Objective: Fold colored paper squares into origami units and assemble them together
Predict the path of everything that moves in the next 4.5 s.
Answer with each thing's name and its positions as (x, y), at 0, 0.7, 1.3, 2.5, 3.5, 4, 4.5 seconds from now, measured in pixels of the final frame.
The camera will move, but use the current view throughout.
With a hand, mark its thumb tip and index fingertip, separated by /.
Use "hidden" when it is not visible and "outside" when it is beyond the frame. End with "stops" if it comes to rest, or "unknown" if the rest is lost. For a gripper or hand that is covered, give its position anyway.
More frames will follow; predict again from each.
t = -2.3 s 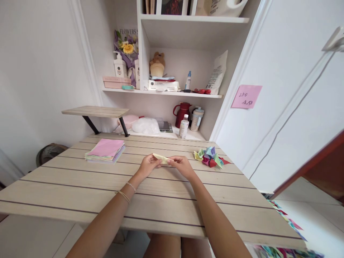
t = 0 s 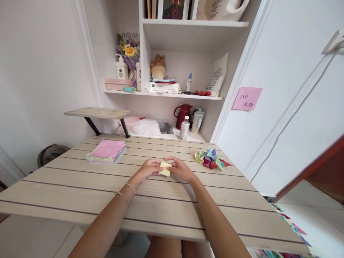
pale yellow origami paper: (165, 169) (163, 170) (166, 171) (164, 164) stops
left hand: (164, 168)/(162, 165) (162, 165)/(161, 165) (163, 163)/(164, 164) (165, 170)/(164, 160) (164, 166)/(164, 158) (163, 163)/(163, 163) (164, 165)/(166, 161)
right hand: (168, 169)/(165, 162) (170, 177)/(166, 167) (168, 165)/(169, 162) (168, 167)/(166, 160) (169, 164)/(167, 159) stops

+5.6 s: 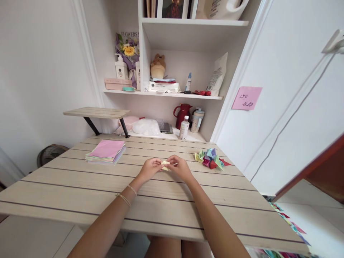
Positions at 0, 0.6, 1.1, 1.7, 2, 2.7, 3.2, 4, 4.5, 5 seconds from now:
left hand: (165, 166)/(164, 166) (162, 162)/(161, 162) (158, 157)/(156, 152) (160, 161)/(159, 160) (160, 162)/(159, 161) (164, 169)/(164, 162) (165, 173)/(166, 164) (165, 171)/(166, 164) (164, 169)/(167, 165) (164, 167)/(166, 165)
right hand: (167, 166)/(166, 162) (170, 161)/(170, 162) (172, 160)/(169, 155) (170, 166)/(169, 166) (170, 166)/(170, 167) (170, 167)/(167, 167) (172, 170)/(169, 168) (167, 170)/(168, 168) (167, 168)/(163, 162) (167, 168)/(164, 165)

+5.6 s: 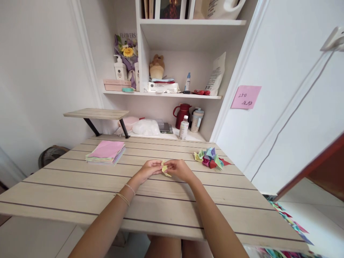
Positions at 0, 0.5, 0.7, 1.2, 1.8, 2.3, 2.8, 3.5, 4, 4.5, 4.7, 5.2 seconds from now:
pale yellow origami paper: (165, 169) (166, 168) (166, 167) (164, 165) (161, 158) (187, 145) (195, 154) stops
pink origami paper: (107, 149) (107, 149) (107, 149) (107, 149) (107, 149) (107, 149) (106, 149) (105, 149) (168, 155) (167, 160) (164, 155) (161, 153)
left hand: (163, 167)/(164, 164) (163, 168)/(164, 163) (165, 170)/(166, 162) (164, 167)/(166, 163) (160, 161)/(160, 157) (145, 157)/(144, 149) unknown
right hand: (166, 172)/(163, 166) (167, 168)/(166, 168) (167, 166)/(166, 166) (167, 167)/(164, 165) (170, 163)/(168, 157) (191, 152)/(189, 151) (200, 154)/(207, 149) (190, 154)/(193, 148) (169, 166)/(166, 157) (173, 163)/(172, 160) (172, 161)/(171, 160) (174, 156)/(172, 149)

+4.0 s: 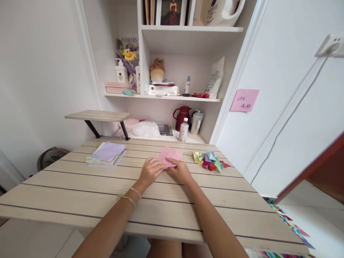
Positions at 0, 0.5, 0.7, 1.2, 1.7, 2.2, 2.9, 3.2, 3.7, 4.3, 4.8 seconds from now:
pink origami paper: (169, 157) (168, 162) (164, 157) (162, 155) (160, 154) (161, 155) (165, 164) (165, 157) (165, 159) (164, 162) (166, 166)
left hand: (163, 169)/(166, 167) (159, 168)/(156, 153) (159, 165)/(159, 162) (154, 158)/(151, 156) (158, 160)/(159, 156) (161, 163)/(156, 154) (162, 166)/(162, 159) (163, 166)/(162, 157) (163, 165)/(163, 161) (163, 165)/(162, 167) (163, 167)/(164, 169)
right hand: (170, 169)/(167, 159) (174, 166)/(172, 162) (172, 164)/(171, 163) (174, 159)/(173, 152) (165, 168)/(163, 158) (169, 163)/(169, 158) (168, 171)/(166, 161) (168, 167)/(168, 162) (172, 162)/(172, 159) (170, 164)/(169, 166) (170, 164)/(169, 165)

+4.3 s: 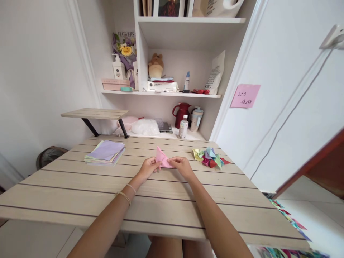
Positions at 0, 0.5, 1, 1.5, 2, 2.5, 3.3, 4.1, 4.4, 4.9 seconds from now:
pink origami paper: (163, 159) (165, 164) (165, 164) (167, 166) (168, 173) (162, 173) (164, 166) (163, 162) stops
left hand: (162, 163)/(161, 165) (163, 165)/(163, 166) (163, 166)/(164, 166) (163, 165)/(163, 166) (162, 166)/(165, 166) (160, 164)/(160, 158) (163, 164)/(163, 162) (163, 164)/(163, 161) (163, 165)/(163, 164) (162, 165)/(164, 165)
right hand: (169, 162)/(169, 163) (170, 162)/(169, 163) (170, 162)/(167, 163) (170, 167)/(168, 164) (172, 168)/(164, 168) (168, 173)/(165, 171) (169, 164)/(168, 163) (167, 164)/(166, 165) (168, 162)/(167, 165) (169, 162)/(166, 162)

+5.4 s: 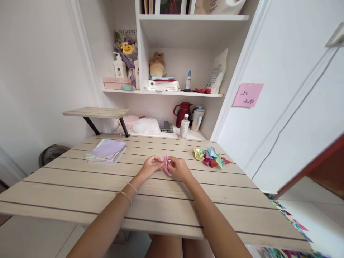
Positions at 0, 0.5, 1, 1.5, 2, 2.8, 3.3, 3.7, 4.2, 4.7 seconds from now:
left hand: (164, 165)/(163, 163) (164, 165)/(166, 163) (164, 164)/(165, 160) (162, 161)/(163, 160) (164, 166)/(163, 158) (163, 164)/(163, 157) (164, 165)/(164, 164) (166, 166)/(166, 166) (168, 170)/(167, 172) (166, 166)/(167, 167)

